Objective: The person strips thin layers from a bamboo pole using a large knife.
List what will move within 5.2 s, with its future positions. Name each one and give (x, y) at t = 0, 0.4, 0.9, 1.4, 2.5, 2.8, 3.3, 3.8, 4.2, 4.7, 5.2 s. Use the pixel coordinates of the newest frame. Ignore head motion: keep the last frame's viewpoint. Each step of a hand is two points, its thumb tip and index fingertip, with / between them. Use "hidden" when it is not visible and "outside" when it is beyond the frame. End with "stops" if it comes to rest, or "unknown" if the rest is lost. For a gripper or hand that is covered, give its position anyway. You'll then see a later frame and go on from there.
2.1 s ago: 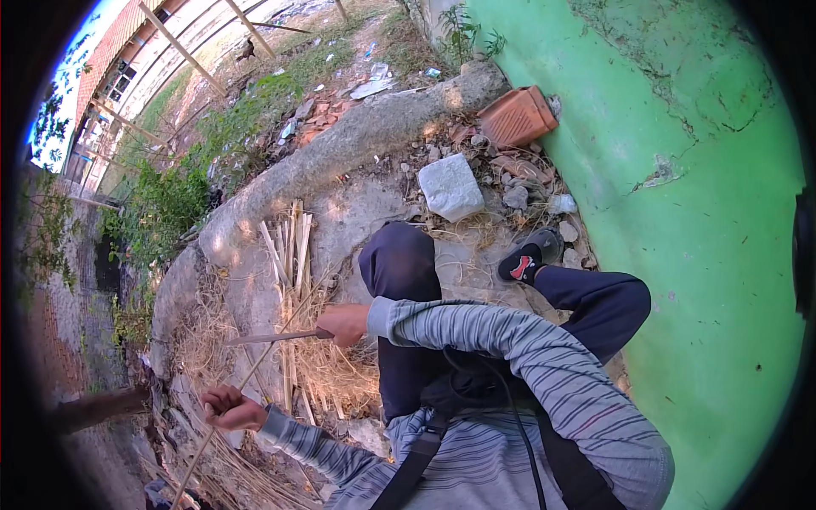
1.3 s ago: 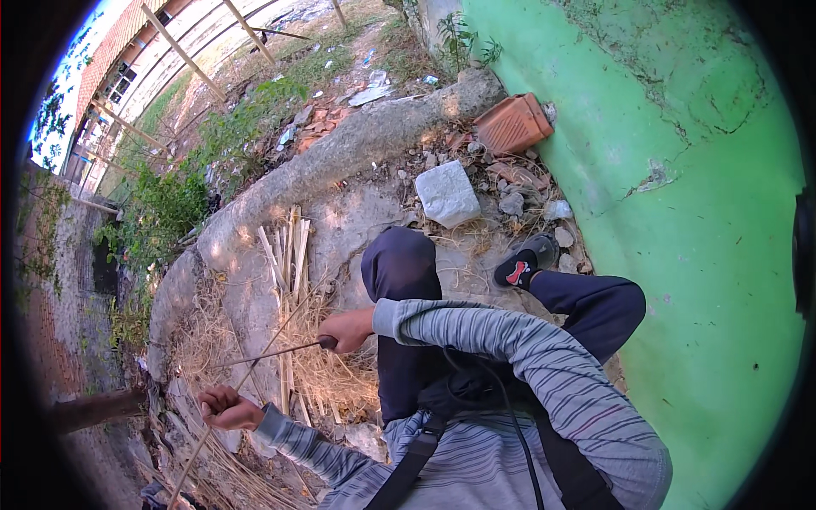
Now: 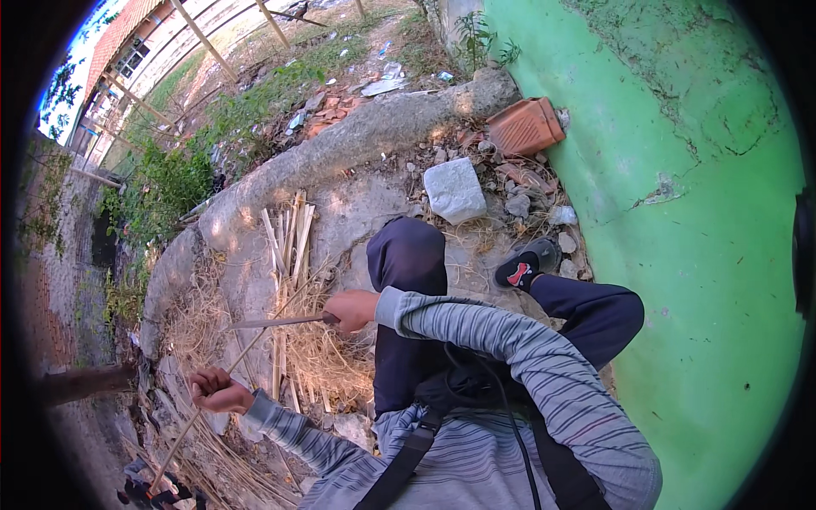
large knife with dark handle: (284, 321) (292, 308) (277, 194) (306, 186) (342, 239) (336, 235) (442, 246) (419, 246) (432, 240) (445, 234) (412, 259)
long thin bamboo strip: (237, 361) (229, 367) (200, 327) (262, 294) (331, 287) (308, 275) (394, 272) (398, 283) (403, 282) (410, 276) (409, 287)
left hand: (191, 384)/(207, 389) (186, 389)/(203, 394) (167, 432)/(183, 426) (227, 335)/(246, 338) (321, 304)/(319, 321) (260, 298)/(283, 313) (378, 287)/(371, 296) (355, 302)/(398, 307) (409, 296)/(385, 286) (404, 299)/(393, 310) (403, 318)/(383, 322)
right hand: (344, 327)/(338, 321) (346, 320)/(340, 312) (337, 256)/(333, 249) (360, 240)/(378, 233) (393, 278)/(393, 271) (402, 273)/(404, 265) (451, 277)/(458, 272) (445, 292)/(453, 286) (445, 289)/(455, 287) (454, 276)/(465, 276) (434, 307)/(440, 299)

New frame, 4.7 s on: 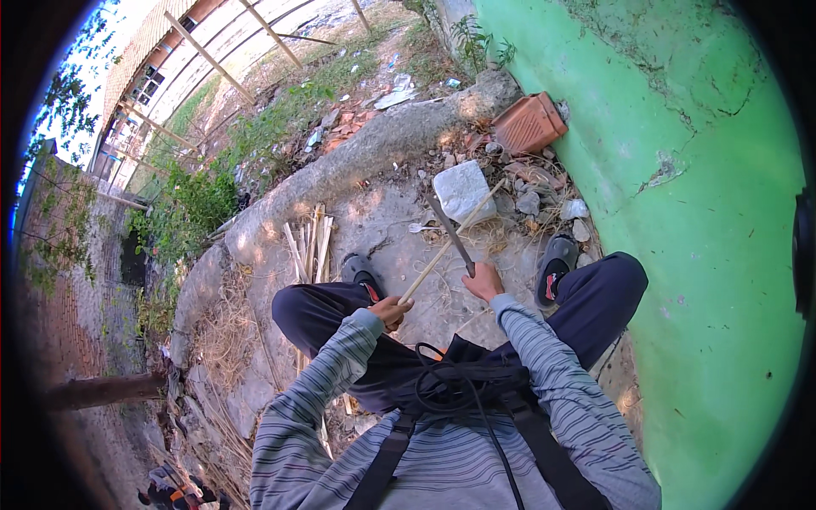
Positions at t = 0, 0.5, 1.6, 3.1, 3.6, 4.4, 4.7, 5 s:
large knife with dark handle: (453, 236) (420, 261) (458, 258) (474, 247) (481, 247) (483, 281) (507, 233) (477, 241)
left hand: (415, 300)/(405, 311) (413, 318)/(396, 324) (417, 315)/(401, 323) (418, 312)/(404, 318) (418, 315)/(402, 322) (417, 313)/(401, 322) (415, 316)/(398, 318) (384, 323)/(381, 313)
right hand: (463, 276)/(475, 276) (443, 306)/(450, 299) (495, 286)/(494, 276) (510, 282)/(511, 278) (514, 281)/(514, 278) (512, 310)/(521, 311) (525, 272)/(532, 282) (493, 278)/(499, 281)

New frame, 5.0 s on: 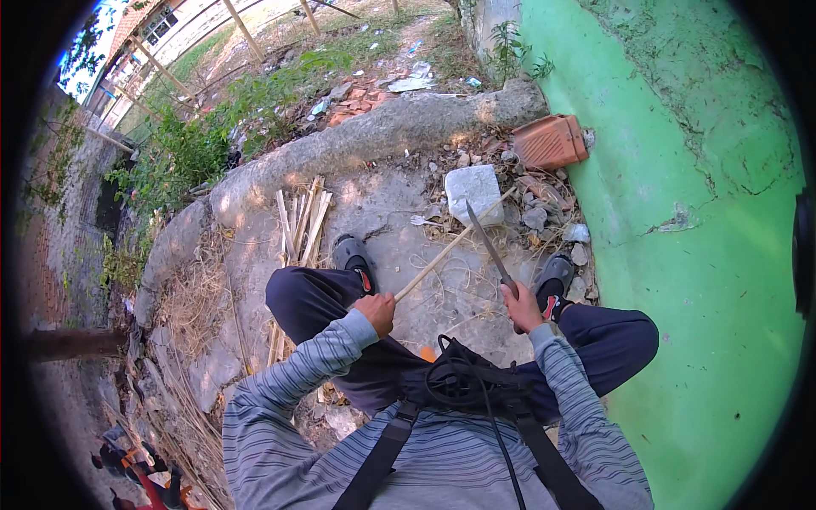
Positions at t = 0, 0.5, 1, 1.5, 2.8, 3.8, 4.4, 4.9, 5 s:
large knife with dark handle: (492, 249) (473, 241) (487, 239) (493, 237) (493, 236) (476, 246) (468, 251) (482, 240) (511, 233)
left hand: (386, 316)/(383, 305) (397, 297)/(388, 292) (406, 301)/(388, 308) (405, 304)/(387, 308) (402, 307)/(387, 311) stops
right hand: (501, 288)/(505, 291) (487, 281)/(492, 283) (496, 274)/(503, 276) (498, 275)/(506, 275) (503, 271)/(512, 275) (497, 279)/(505, 283) (496, 280)/(502, 285) (501, 275)/(506, 280) (513, 265)/(519, 270)

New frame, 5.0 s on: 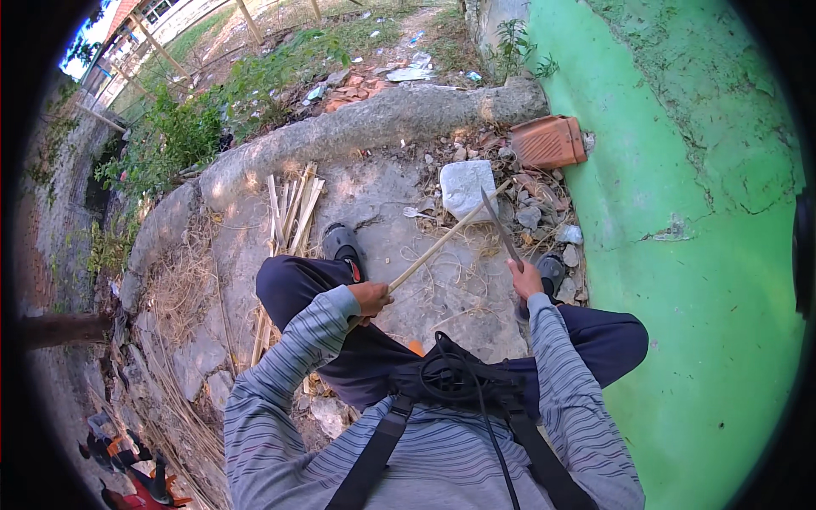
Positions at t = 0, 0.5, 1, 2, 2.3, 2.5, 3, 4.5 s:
large knife with dark handle: (502, 231) (491, 225) (475, 224) (463, 260) (497, 232) (436, 264) (440, 262) (491, 234)
right hand: (503, 262)/(508, 268) (496, 256)/(503, 264) (488, 254)/(498, 260) (498, 289)/(504, 286) (501, 268)/(511, 268) (481, 288)/(488, 288) (481, 291)/(492, 300) (507, 273)/(514, 281)

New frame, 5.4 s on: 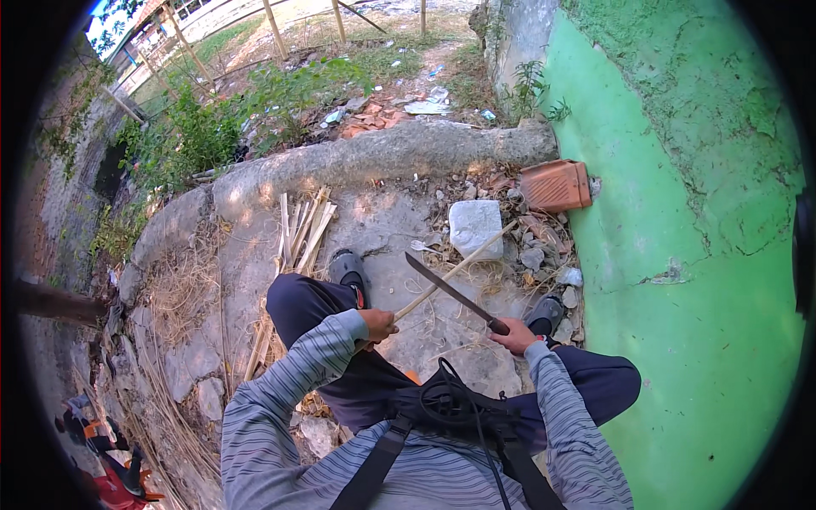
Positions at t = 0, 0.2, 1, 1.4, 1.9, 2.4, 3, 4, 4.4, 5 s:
large knife with dark handle: (455, 295) (506, 275) (462, 293) (456, 295) (450, 293) (466, 295) (468, 286) (445, 293) (443, 291) (431, 302)
long thin bamboo strip: (413, 303) (413, 303) (409, 304) (407, 306) (399, 305) (408, 306) (407, 306) (408, 307) (409, 307) (401, 317)
left hand: (396, 331)/(385, 330) (399, 330)/(386, 329) (393, 333)/(383, 336) (394, 334)/(379, 333) (375, 332)/(373, 335) (388, 336)/(377, 334) (392, 330)/(383, 333) (399, 335)/(387, 342) (401, 334)/(389, 338) (401, 339)/(386, 351)
right hand: (489, 331)/(496, 327) (510, 317)/(517, 315) (489, 335)/(500, 336) (489, 339)/(498, 337) (485, 332)/(494, 328) (496, 336)/(505, 335) (499, 328)/(506, 319) (471, 338)/(475, 322) (472, 339)/(477, 323) (463, 338)/(473, 334)

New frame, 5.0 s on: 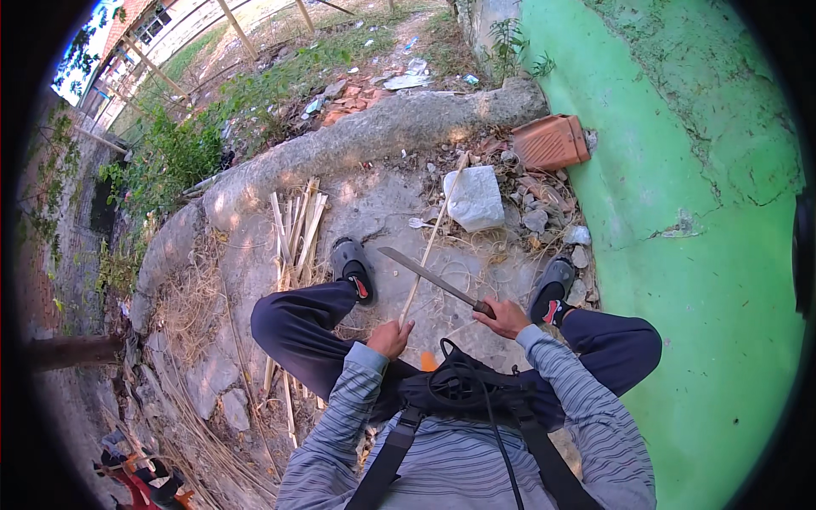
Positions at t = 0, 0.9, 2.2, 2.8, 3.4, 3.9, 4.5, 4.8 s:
large knife with dark handle: (437, 280) (429, 284) (434, 275) (452, 245) (454, 247) (448, 245) (445, 250) (421, 277)
long thin bamboo strip: (409, 300) (414, 303) (412, 315) (411, 316) (408, 318) (401, 323) (397, 328) (393, 327)
left hand: (411, 323)/(398, 336) (412, 324)/(403, 336) (411, 341)/(401, 351) (405, 355)/(401, 350) (400, 360)/(394, 362) (391, 366)/(378, 375) (385, 368)/(372, 378) (380, 361)/(371, 372)
right hand: (475, 315)/(485, 308) (471, 318)/(475, 308) (483, 297)/(483, 292) (485, 287)/(489, 283) (484, 293)/(488, 288) (482, 291)/(486, 286) (484, 292)/(488, 288) (471, 310)/(477, 302)

